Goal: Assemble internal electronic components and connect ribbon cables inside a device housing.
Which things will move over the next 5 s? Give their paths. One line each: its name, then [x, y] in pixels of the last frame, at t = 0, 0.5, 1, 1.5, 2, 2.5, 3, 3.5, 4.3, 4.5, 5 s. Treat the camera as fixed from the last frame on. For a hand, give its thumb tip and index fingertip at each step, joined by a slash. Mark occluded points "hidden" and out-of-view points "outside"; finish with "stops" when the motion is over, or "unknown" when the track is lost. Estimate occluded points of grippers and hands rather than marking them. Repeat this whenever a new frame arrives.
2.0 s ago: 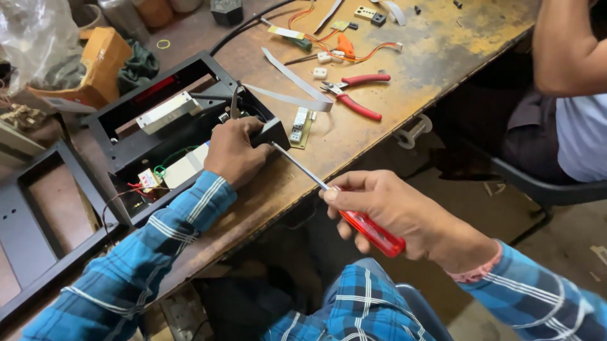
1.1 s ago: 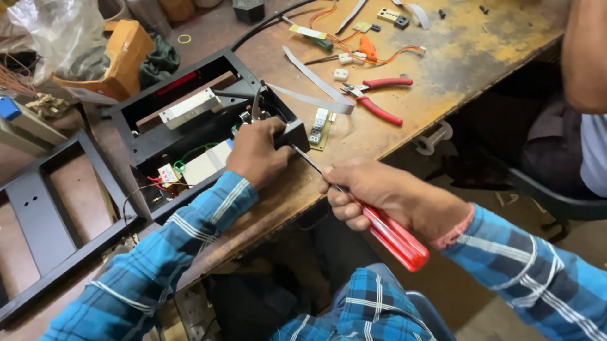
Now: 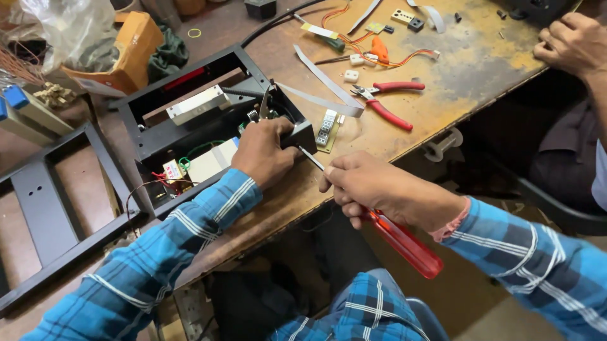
red-handled screwdriver: [368, 208] [367, 206] [367, 210] [363, 217] [345, 283] [355, 212] [349, 211] [344, 216] [349, 210] [342, 217] [393, 229]
left hand: [297, 150]/[294, 131] [290, 147]/[291, 132] [291, 149]/[291, 130] [293, 151]/[289, 135] [292, 156]/[287, 132] [295, 153]/[287, 133] [286, 152]/[286, 135] [285, 154]/[285, 135] [286, 155]/[286, 138] [283, 154]/[285, 135] [249, 187]/[247, 163]
right hand: [326, 172]/[323, 189] [329, 164]/[331, 171] [313, 161]/[309, 172] [316, 159]/[311, 174] [359, 314]/[350, 289] [362, 237]/[370, 202] [356, 230]/[359, 198] [348, 228]/[350, 208] [355, 226]/[360, 203] [351, 238]/[354, 206] [403, 253]/[405, 227]

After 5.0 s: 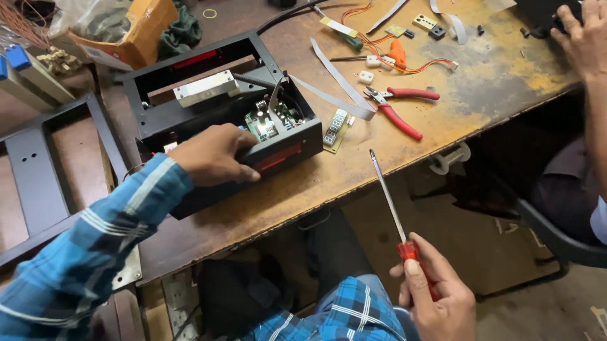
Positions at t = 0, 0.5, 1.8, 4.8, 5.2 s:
red-handled screwdriver: [402, 237] [416, 204] [390, 148] [362, 118] [362, 118]
black device housing with electronics: [220, 120] [227, 124] [222, 120] [233, 131] [233, 131]
long grey ribbon cable: [369, 113] [369, 113] [369, 113] outside [230, 12]
left hand: [257, 177]/[258, 152] [246, 184]/[260, 159] [221, 147]/[228, 121] [304, 3]/[303, 32] [235, 61]/[237, 66]
right hand: [410, 264]/[414, 237] [406, 211]/[411, 181] [381, 136]/[386, 114] outside outside

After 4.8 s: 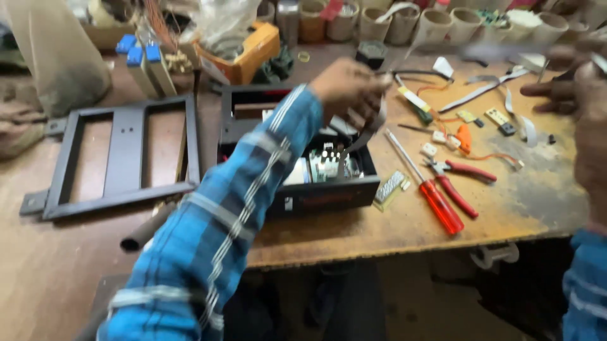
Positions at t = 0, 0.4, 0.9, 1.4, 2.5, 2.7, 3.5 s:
long grey ribbon cable: [394, 66] [333, 64] [377, 88] [287, 72] [216, 112] [188, 127] [190, 175]
left hand: [391, 69]/[381, 91] [323, 100]/[322, 103] [362, 83]/[379, 78] [276, 59]/[278, 58] [195, 69]/[213, 75] [174, 92]/[175, 87] [227, 170]/[228, 164]
right hand: [587, 65]/[550, 62] [482, 85]/[489, 68] [392, 124]/[376, 105] [333, 128]/[327, 123] [323, 167]/[323, 166] [321, 169]/[322, 165] [349, 138]/[345, 132]

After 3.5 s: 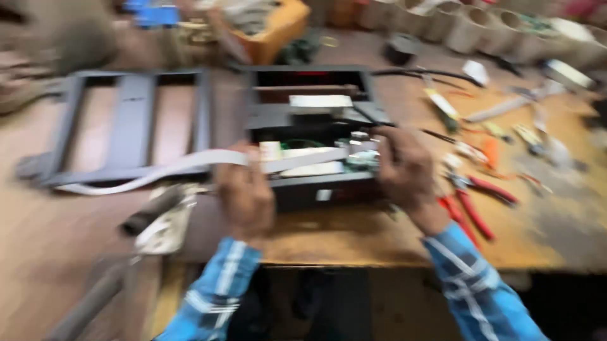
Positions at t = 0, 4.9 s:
long grey ribbon cable: [213, 157] [242, 180]
left hand: [252, 156]/[252, 150] [228, 195]/[229, 177]
right hand: [382, 139]/[378, 133] outside

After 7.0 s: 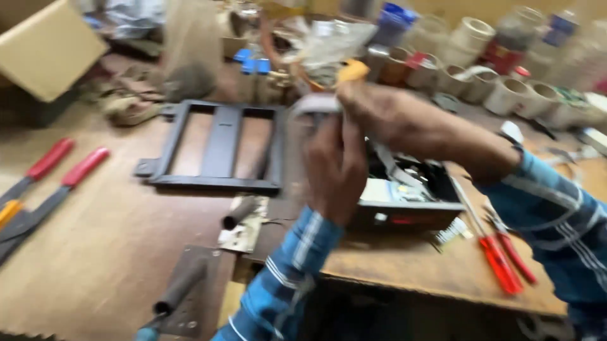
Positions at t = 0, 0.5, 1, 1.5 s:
long grey ribbon cable: [330, 104] [447, 76] [386, 77] [334, 150]
left hand: [354, 121]/[358, 125] [435, 61]/[436, 47] [378, 55]/[380, 36] [374, 142]/[375, 150]
right hand: [348, 104]/[337, 106] [464, 140]/[463, 136] [426, 155]/[419, 157] [447, 162]/[436, 164]

